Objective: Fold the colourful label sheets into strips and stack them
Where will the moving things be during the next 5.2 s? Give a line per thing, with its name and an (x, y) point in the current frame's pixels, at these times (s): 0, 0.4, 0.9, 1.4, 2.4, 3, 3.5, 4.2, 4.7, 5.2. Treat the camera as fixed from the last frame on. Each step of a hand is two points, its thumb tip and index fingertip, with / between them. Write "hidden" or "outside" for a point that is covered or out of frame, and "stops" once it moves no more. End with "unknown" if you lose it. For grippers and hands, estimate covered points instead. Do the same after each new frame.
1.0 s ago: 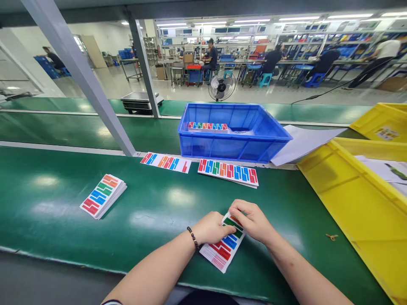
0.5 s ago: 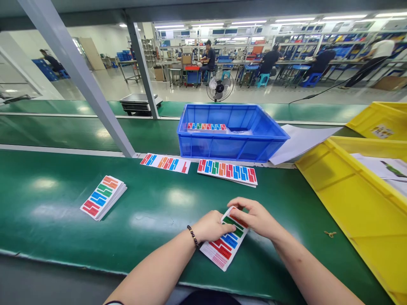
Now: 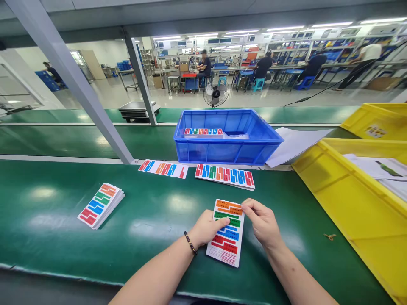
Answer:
stack of colourful label sheets: (226, 232) (220, 213) (229, 236) (218, 274) (220, 286) (209, 243) (211, 208) (211, 207) (207, 210) (215, 205)
left hand: (232, 219)/(235, 220) (223, 209)/(227, 205) (232, 245)/(234, 222) (220, 289)/(222, 264) (196, 285)/(187, 300) (199, 257)/(199, 220) (197, 210)/(198, 208) (195, 208)/(194, 209) (195, 211)/(196, 209) (196, 209)/(198, 209)
right hand: (241, 205)/(244, 215) (227, 218)/(222, 210) (249, 235)/(249, 246) (241, 270)/(242, 287) (218, 278)/(224, 284) (225, 237)/(230, 249) (224, 212)/(220, 198) (234, 207)/(231, 213) (257, 194)/(254, 195) (244, 201)/(242, 203)

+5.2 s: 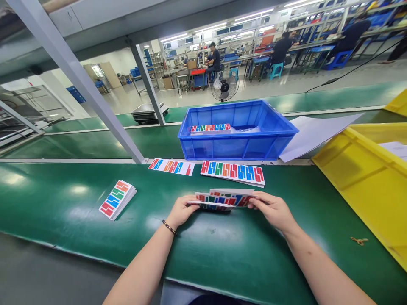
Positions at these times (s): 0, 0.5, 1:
right hand: (250, 198)/(248, 200) (242, 202)/(238, 208) (240, 202)/(240, 209)

